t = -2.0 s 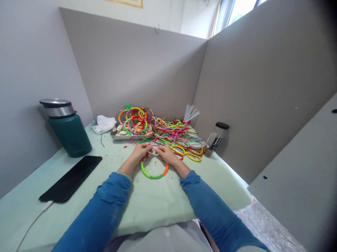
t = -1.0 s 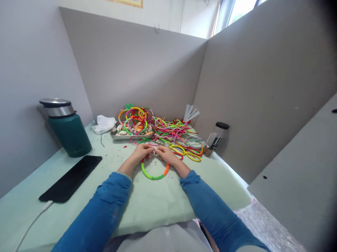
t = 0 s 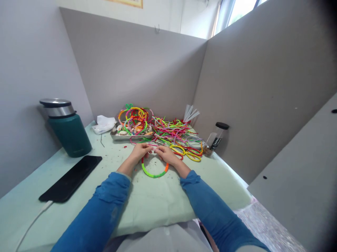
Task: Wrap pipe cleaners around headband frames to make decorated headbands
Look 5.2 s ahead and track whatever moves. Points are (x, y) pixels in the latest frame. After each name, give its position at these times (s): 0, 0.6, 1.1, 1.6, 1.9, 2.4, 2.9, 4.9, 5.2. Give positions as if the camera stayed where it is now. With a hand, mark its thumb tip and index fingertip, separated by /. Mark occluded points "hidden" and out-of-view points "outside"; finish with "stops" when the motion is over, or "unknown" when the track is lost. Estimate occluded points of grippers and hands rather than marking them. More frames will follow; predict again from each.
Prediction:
multicolored pipe cleaner headband: (157, 176) (157, 176) (157, 173) (158, 174) (158, 173) (159, 170) (159, 166) (160, 160) (160, 160)
left hand: (155, 147)/(152, 151) (156, 150)/(154, 153) (153, 145)/(152, 149) (156, 149)/(154, 152) (154, 147)/(152, 149) (153, 146)/(150, 146) (150, 144)/(151, 147) (148, 142)/(147, 146) (149, 142)/(148, 145)
right hand: (155, 150)/(156, 154) (155, 151)/(156, 155) (157, 148)/(155, 149) (157, 150)/(157, 154) (156, 150)/(156, 151) (157, 148)/(154, 148) (157, 148)/(156, 145) (159, 147)/(158, 149) (160, 147)/(158, 148)

